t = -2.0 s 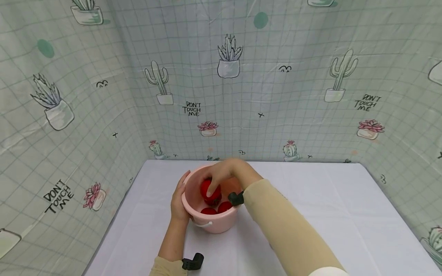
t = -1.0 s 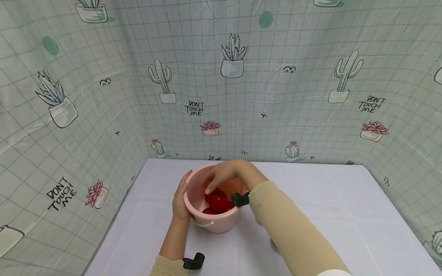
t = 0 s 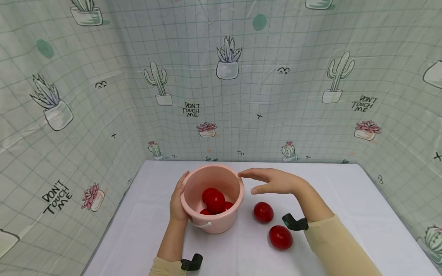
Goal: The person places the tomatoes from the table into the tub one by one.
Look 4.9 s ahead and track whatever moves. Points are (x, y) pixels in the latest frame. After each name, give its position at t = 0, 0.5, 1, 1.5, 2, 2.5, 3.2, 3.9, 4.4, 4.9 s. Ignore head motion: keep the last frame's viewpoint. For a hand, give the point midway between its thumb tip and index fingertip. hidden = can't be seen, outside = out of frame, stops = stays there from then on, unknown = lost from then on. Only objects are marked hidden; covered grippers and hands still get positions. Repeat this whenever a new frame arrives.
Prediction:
red tomato: (280, 237) (280, 237) (280, 237) (281, 238) (282, 237) (287, 231) (281, 206) (264, 182) (242, 176) (218, 178)
right hand: (246, 183) (273, 208) (277, 223) (276, 227) (277, 230) (283, 226) (277, 203) (261, 180) (238, 175) (214, 177)

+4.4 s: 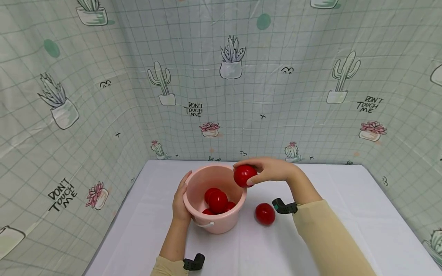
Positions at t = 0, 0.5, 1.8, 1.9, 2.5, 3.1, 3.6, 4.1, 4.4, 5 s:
red tomato: (245, 176) (221, 178) (202, 199) stops
right hand: (241, 175) (217, 177) (205, 188) (209, 185) (257, 183) (263, 199) (265, 205) stops

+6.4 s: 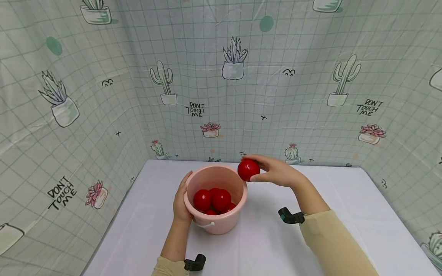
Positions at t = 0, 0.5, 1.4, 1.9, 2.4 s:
red tomato: (249, 170) (227, 171) (206, 191) (205, 200) (204, 199)
right hand: (247, 168) (226, 169) (203, 190) (204, 197) (209, 191)

